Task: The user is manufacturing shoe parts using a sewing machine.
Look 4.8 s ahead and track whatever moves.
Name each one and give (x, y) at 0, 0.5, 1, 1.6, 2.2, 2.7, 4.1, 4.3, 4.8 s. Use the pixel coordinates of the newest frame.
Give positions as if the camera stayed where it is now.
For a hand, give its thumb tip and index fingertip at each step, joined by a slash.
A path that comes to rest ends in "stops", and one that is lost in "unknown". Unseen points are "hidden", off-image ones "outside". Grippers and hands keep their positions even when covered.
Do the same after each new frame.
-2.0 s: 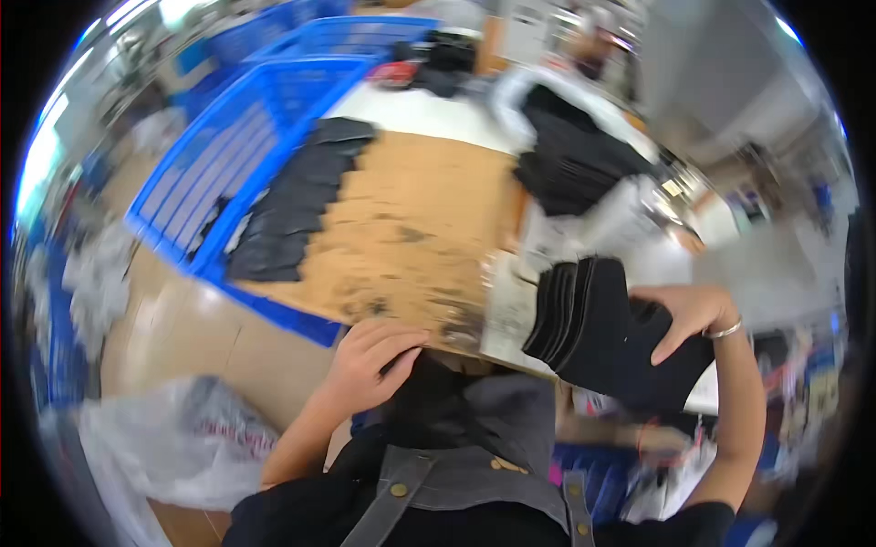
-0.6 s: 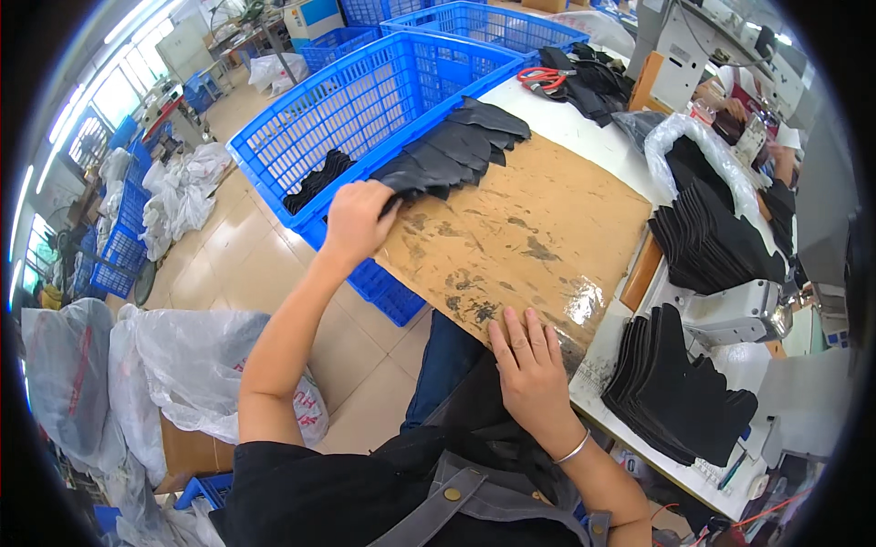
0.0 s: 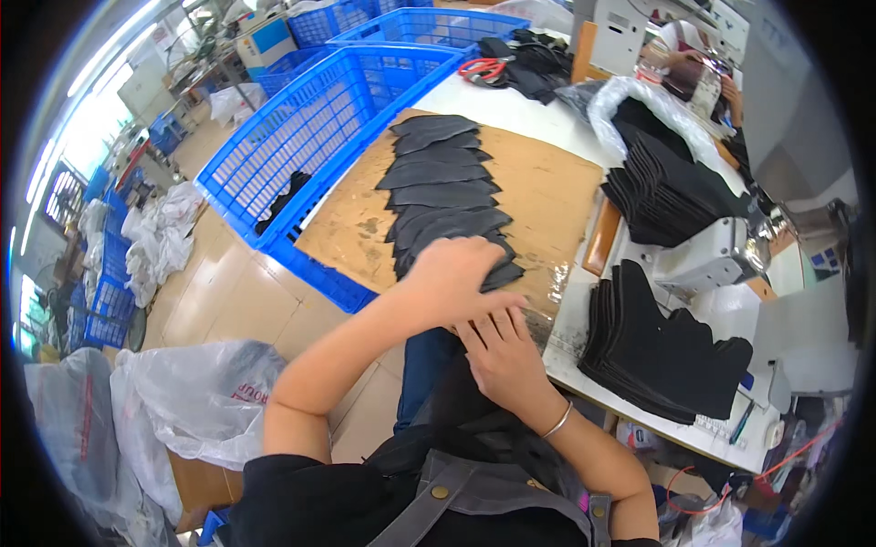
fanned row of dark gray pieces: (442, 196) (444, 207) (449, 209) (450, 212) (456, 204) stops
dark curved reinforcement piece: hidden hidden hidden hidden (462, 231) (483, 221) (689, 335) (704, 346) (699, 383)
left hand: (509, 293)/(495, 260) (500, 273)/(509, 242) (501, 269)/(499, 249) (503, 261)/(503, 241) (410, 261)/(399, 254) (407, 291)/(409, 279) (661, 363)/(652, 353) (698, 352)/(671, 344) (688, 399)/(691, 375)
right hand: (477, 351)/(462, 313) (501, 318)/(512, 284) (498, 319)/(510, 290) (498, 318)/(511, 287) (495, 314)/(495, 290) (433, 246)/(431, 244) (708, 343)/(749, 310) (718, 389)/(756, 342) (711, 406)/(715, 378)

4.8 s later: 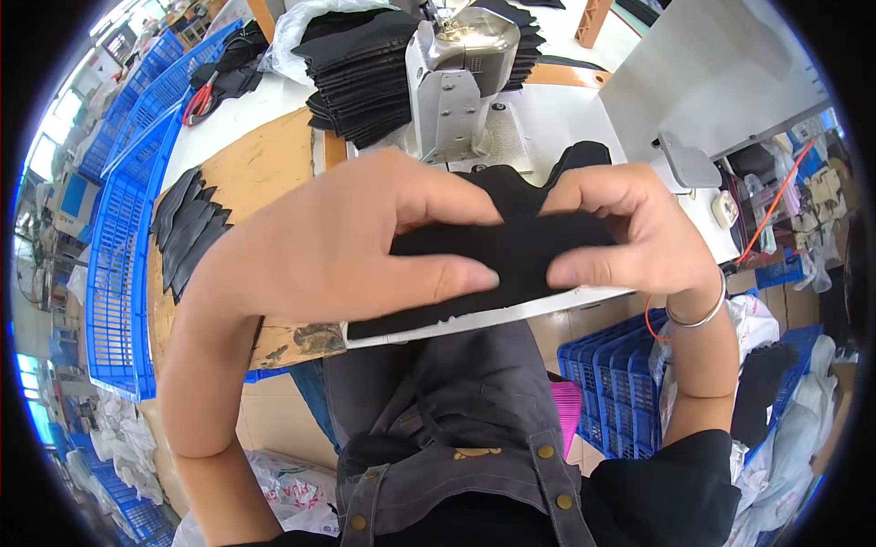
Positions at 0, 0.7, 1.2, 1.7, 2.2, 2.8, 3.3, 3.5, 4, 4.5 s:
dark curved reinforcement piece: (513, 256) (509, 250) (506, 250) (507, 253) (485, 257) (486, 258) (530, 238) (518, 251) (523, 247) (514, 250)
left hand: (484, 303)/(483, 258) (497, 258)/(441, 265) (488, 276)/(403, 235) (487, 276)/(411, 238) (440, 270)/(390, 256) (442, 273)/(392, 260) (481, 355)/(498, 254) (484, 344)/(496, 257) (466, 331)/(509, 272) (473, 326)/(504, 266)
right hand: (549, 278)/(534, 232) (546, 261)/(545, 244) (534, 270)/(553, 244) (530, 276)/(553, 242) (521, 276)/(558, 233) (525, 281)/(556, 234) (519, 276)/(555, 237) (544, 250)/(587, 252) (565, 245)/(601, 247) (573, 255)/(601, 235)

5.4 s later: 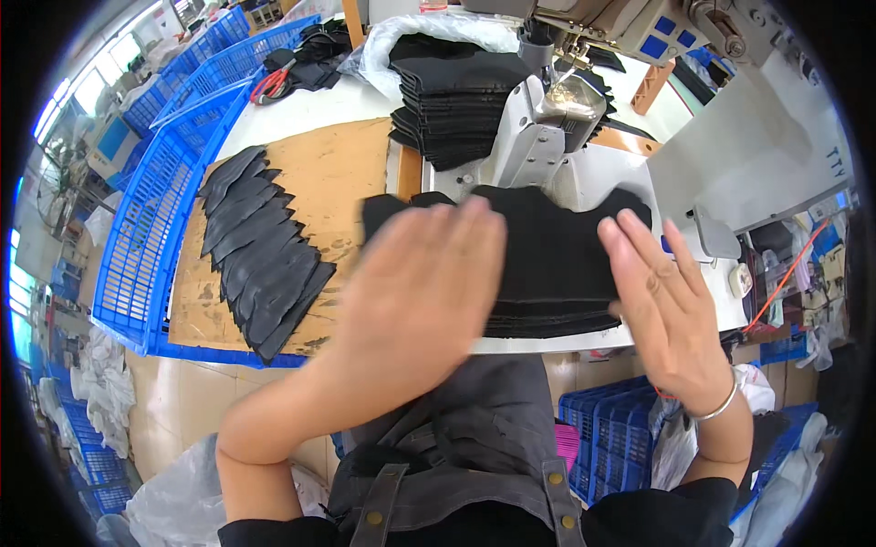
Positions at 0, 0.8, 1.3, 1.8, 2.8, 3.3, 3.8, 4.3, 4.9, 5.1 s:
dark curved reinforcement piece: (285, 301) (285, 301) (285, 301) (292, 286) (289, 290) (387, 202) (574, 183) (550, 273) (566, 281) (562, 281)
dark curved reinforcement piece: (301, 310) (301, 310) (321, 310) (337, 285) (308, 324) (278, 292) (368, 303) (378, 284) stops
black wavy shoe upper: (520, 246) (473, 71) (473, 71) (473, 71) (473, 71) (473, 71) (473, 71) (473, 71) hidden hidden
left hand: (452, 291)/(481, 223) (387, 132)/(379, 114) (266, 352)/(275, 357) (279, 355)/(286, 349) (280, 351)/(273, 352) (281, 305)/(220, 260) (373, 313)/(364, 273) (430, 335)/(446, 263) (544, 283)/(482, 272) (533, 288)/(472, 273)
right hand: (625, 301)/(606, 242) (549, 383)/(536, 372) (310, 375)/(295, 359) (273, 346)/(273, 337) (284, 249)/(291, 249) (393, 169)/(390, 148) (663, 165)/(641, 158) (632, 223)/(589, 185) (631, 286)/(644, 246) (627, 287)/(639, 258)

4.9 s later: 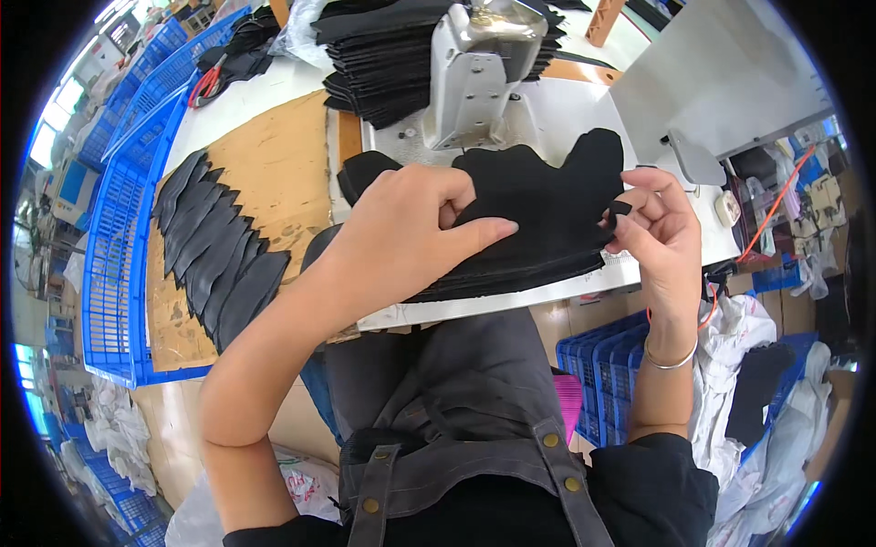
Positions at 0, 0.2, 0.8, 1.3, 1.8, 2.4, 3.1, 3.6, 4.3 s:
dark curved reinforcement piece: (534, 226) (530, 226) (521, 230) (521, 229) (523, 231) (511, 236) (551, 225) (553, 229) (548, 234)
left hand: (506, 231)/(432, 231) (496, 239)/(420, 234) (487, 254)/(409, 235) (487, 256)/(413, 235) (492, 258)/(417, 237) (468, 243)/(423, 237) (515, 309)/(533, 221) (506, 308)/(553, 240) (507, 296)/(539, 221)
right hand: (611, 222)/(619, 176) (606, 223)/(614, 189) (591, 241)/(603, 208) (590, 240)/(603, 210) (566, 254)/(591, 194) (544, 260)/(586, 167) (585, 228)/(591, 184) (600, 230)/(593, 196) (573, 253)/(560, 202)

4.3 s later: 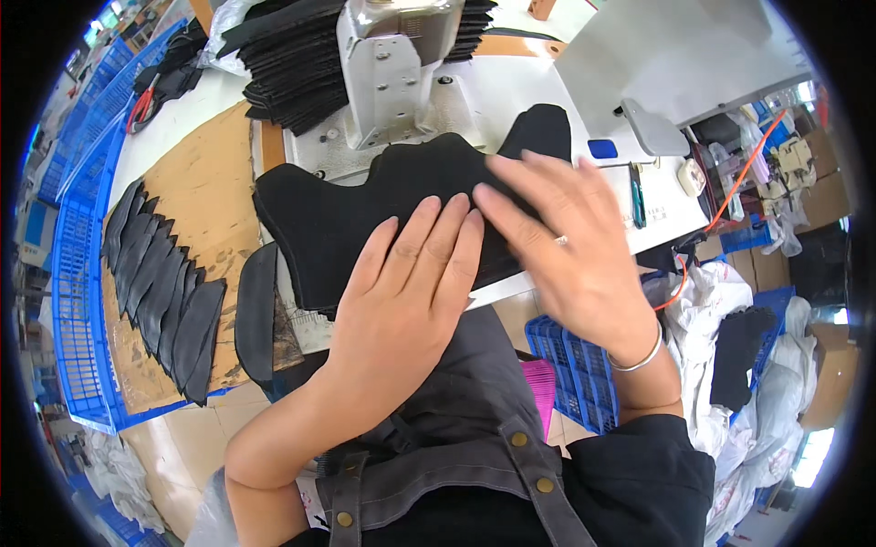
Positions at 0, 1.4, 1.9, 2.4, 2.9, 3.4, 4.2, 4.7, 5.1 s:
dark curved reinforcement piece: (256, 312) (256, 312) (265, 314) (373, 316) (456, 231) (464, 235) (454, 245) (448, 239) (497, 217)
black wavy shoe upper: (411, 189) (336, 2) (259, 25) (259, 25) hidden hidden hidden hidden hidden
left hand: (450, 302)/(475, 219) (306, 16)/outside (227, 383)/(236, 390) (336, 368)/(343, 364) (431, 253)/(363, 261) (429, 267)/(348, 259) (422, 265)/(348, 255) (392, 257)/(350, 256) (428, 299)/(421, 220)
right hand: (519, 248)/(497, 194) (543, 283)/(522, 259) (305, 384)/(276, 375) (434, 276)/(448, 245) (524, 219)/(524, 198) (502, 251)/(519, 223) (480, 258)/(491, 183) stops

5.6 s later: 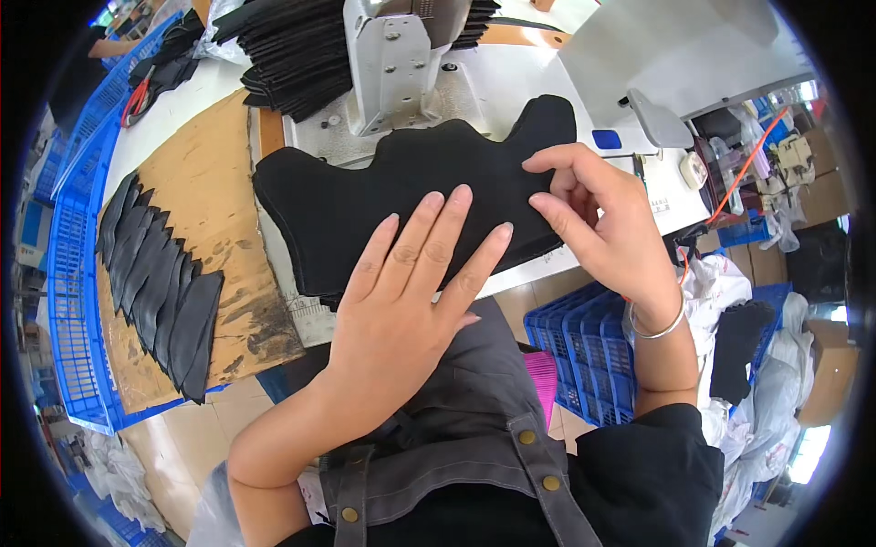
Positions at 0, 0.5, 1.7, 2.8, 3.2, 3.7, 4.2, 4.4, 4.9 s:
dark curved reinforcement piece: (486, 216) (487, 217) (455, 191) hidden hidden hidden hidden hidden hidden
black wavy shoe upper: (415, 185) (415, 185) (436, 169) outside outside hidden hidden hidden hidden
small bunch of dark curved pieces: hidden hidden (198, 336) (198, 336) (198, 336) (196, 336) (181, 296) (198, 256) (195, 239)
left hand: (462, 321)/(499, 233) (449, 302)/(499, 234) (373, 241)/(384, 161) (211, 275)/(190, 259) (190, 379)/(198, 388) (195, 382)/(204, 373) (210, 382)/(214, 386) (214, 384)/(212, 394) (211, 348)/(164, 328)
right hand: (538, 204)/(537, 171) (541, 211)/(536, 182) (523, 200)/(525, 158) (488, 336)/(482, 336) (335, 375)/(303, 375) (219, 387)/(188, 366) (199, 289)/(205, 283) (196, 225)/(209, 228) (197, 215)/(216, 207)

